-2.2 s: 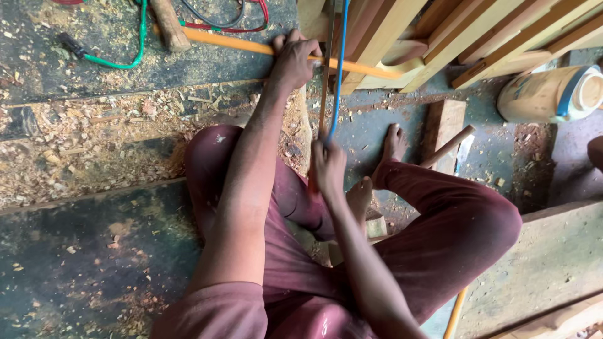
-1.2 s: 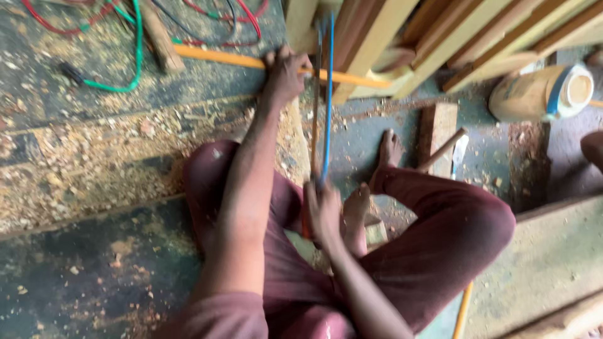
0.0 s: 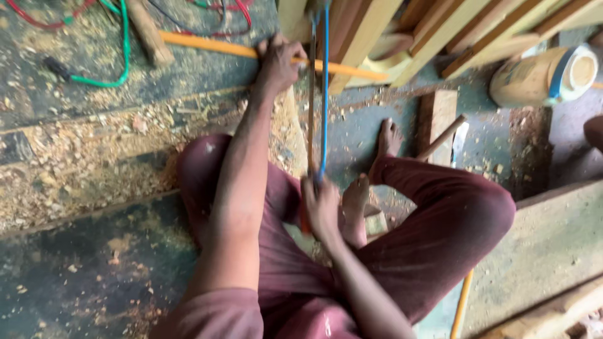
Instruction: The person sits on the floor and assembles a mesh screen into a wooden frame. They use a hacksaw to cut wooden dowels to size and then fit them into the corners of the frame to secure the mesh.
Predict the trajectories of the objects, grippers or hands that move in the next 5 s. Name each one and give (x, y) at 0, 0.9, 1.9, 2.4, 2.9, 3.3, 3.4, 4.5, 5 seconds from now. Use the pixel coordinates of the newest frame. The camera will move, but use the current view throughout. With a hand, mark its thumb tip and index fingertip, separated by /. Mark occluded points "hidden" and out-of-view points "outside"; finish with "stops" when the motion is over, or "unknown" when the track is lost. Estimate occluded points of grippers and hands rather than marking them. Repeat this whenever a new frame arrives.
blue hacksaw with orange handle: (318, 108) (317, 112) (338, 134) (342, 114) (306, 120) (359, 203) stops
medium orange wooden strip: (231, 49) (230, 48) (231, 54) (192, 54) (187, 52) (187, 49) (186, 48) (204, 53) (290, 82)
short orange wooden strip: (351, 72) (351, 73) (314, 118) (314, 118) (314, 118) (315, 116) (316, 118) (360, 121) (482, 256)
left hand: (300, 62)/(305, 61) (299, 65)/(303, 62) (304, 69)/(303, 63) (279, 58)/(271, 57) (275, 46)/(270, 41) (277, 50)/(272, 41) (278, 50)/(273, 41) (284, 43)/(281, 35) unknown
right hand: (308, 167)/(311, 153) (307, 173)/(301, 180) (331, 182)/(327, 187) (329, 163)/(326, 167) (303, 184)/(308, 183) (326, 137)/(324, 128) (328, 136)/(324, 128) (377, 117)/(375, 120) (581, 311)/(577, 308)

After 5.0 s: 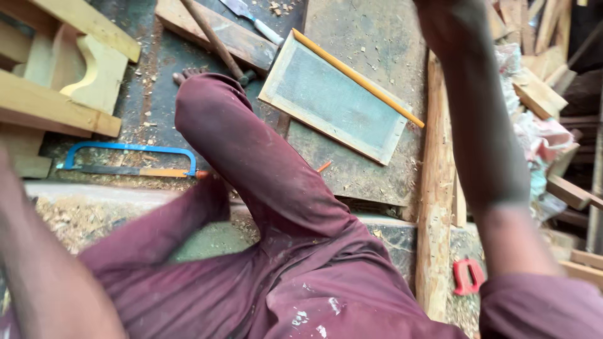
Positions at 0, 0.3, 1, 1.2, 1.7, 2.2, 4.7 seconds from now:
medium orange wooden strip: (91, 180) (132, 133) (212, 41) (243, 56) (249, 44) (246, 50) (426, 25)
short orange wooden strip: (315, 88) (506, 41) hidden hidden hidden hidden (518, 34)
long orange wooden strip: (358, 78) (358, 78) (406, 98) (397, 98) (396, 82) (391, 81) (402, 64)
wood-framed mesh screen: (334, 99) (334, 99) (334, 99) (334, 99) (360, 93) (355, 93) (384, 89)
right hand: outside (575, 30)/(558, 37) (414, 110)/(415, 96) (411, 113)/(409, 100) (417, 103)/(414, 97) (411, 102)/(411, 96) (438, 72)/(441, 68)

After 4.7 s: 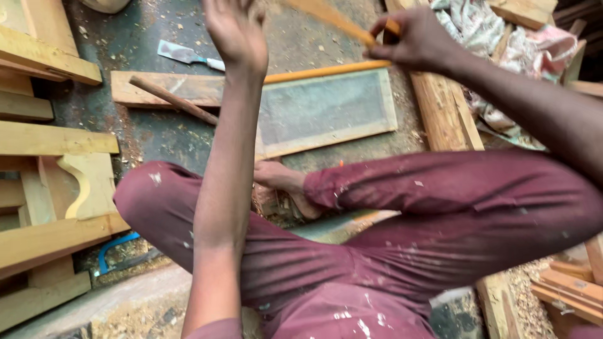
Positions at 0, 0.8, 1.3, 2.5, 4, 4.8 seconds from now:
medium orange wooden strip: (325, 14) (383, 121) (387, 99) stops
short orange wooden strip: (392, 26) (437, 42) (322, 82) (279, 95) (271, 73) (274, 97)
long orange wooden strip: (316, 73) (316, 73) (316, 73) (338, 22) (334, 26) (333, 25)
left hand: (221, 14)/(250, 8) (356, 171)/(353, 170) (309, 90)/(312, 94) (274, 77)/(267, 68) (272, 78)/(277, 85) (270, 76)/(269, 75)
right hand: (368, 55)/(372, 45) (408, 122)/(398, 116) (296, 11)/(298, 36) (283, 50)/(279, 44) (272, 59)/(271, 50) (272, 60)/(270, 50)

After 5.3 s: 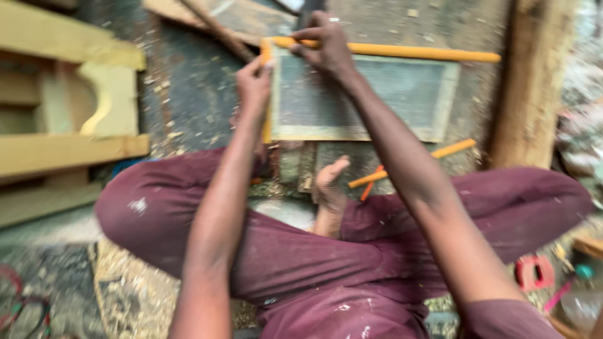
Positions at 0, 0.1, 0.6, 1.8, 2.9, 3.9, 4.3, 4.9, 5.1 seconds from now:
short orange wooden strip: (267, 92) (269, 85) (268, 54) (275, 62) (276, 86) (272, 95) stops
long orange wooden strip: (386, 50) (386, 45) (380, 48) (380, 63) stops

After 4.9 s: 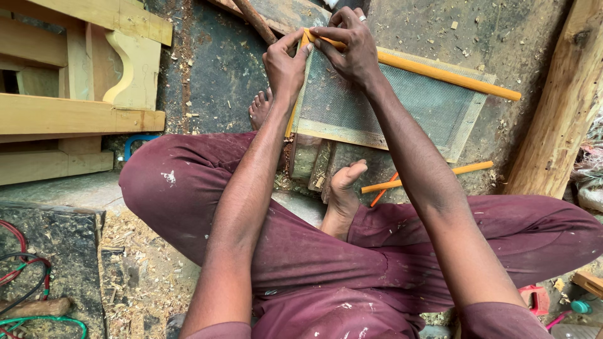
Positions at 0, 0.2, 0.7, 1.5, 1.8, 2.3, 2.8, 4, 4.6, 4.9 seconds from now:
short orange wooden strip: (297, 85) (297, 86) (299, 89) (286, 83) (282, 87) (278, 83) (280, 85) (279, 86) (276, 80) (277, 80)
long orange wooden strip: (415, 67) (415, 70) (416, 74) (406, 61) (401, 58) (400, 57) (401, 60) (401, 57) (399, 41) (398, 40)
left hand: (309, 47)/(300, 30) (309, 47)/(302, 30) (306, 34)/(305, 34) (297, 23)/(299, 26) (290, 20)/(293, 22) (290, 17)/(295, 22) (291, 17)/(297, 20) (288, 16)/(290, 17) (275, 8)/(279, 10) (279, 12)/(280, 10)
right hand: (315, 44)/(315, 31) (317, 45)/(315, 33) (317, 48)/(316, 36) (270, 141)/(274, 120) (274, 135)/(272, 118) (274, 131)/(271, 113) (269, 135)/(280, 106) (266, 133)/(278, 111) (448, 52)/(451, 43) (454, 54)/(451, 50)

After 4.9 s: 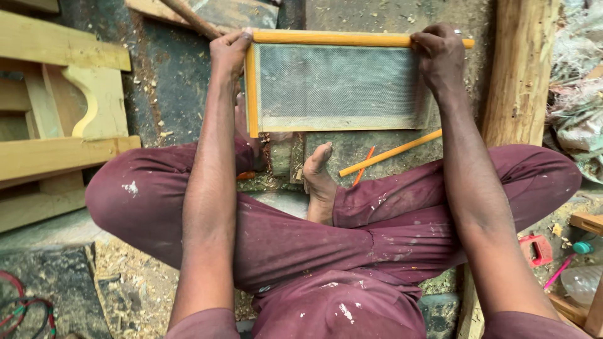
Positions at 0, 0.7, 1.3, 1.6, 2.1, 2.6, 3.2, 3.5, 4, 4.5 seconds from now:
short orange wooden strip: (252, 87) (263, 93) (262, 78) stops
long orange wooden strip: (363, 39) (368, 41) (364, 43) (366, 43) (358, 41) (354, 41) (360, 47) stops
left hand: (250, 31)/(252, 31) (261, 40)/(260, 30) (252, 36)/(256, 30) (262, 38)/(257, 32) (248, 32)/(246, 32) (256, 50)/(263, 48) (307, 47)/(316, 36) (308, 42)/(312, 36) (303, 45)/(313, 41) (308, 39)/(312, 48)
right hand: (419, 43)/(414, 40) (420, 47)/(418, 42) (415, 49)/(414, 43) (413, 49)/(413, 42) (408, 46)/(405, 39) (402, 43)/(400, 38) (409, 55)/(408, 49) stops

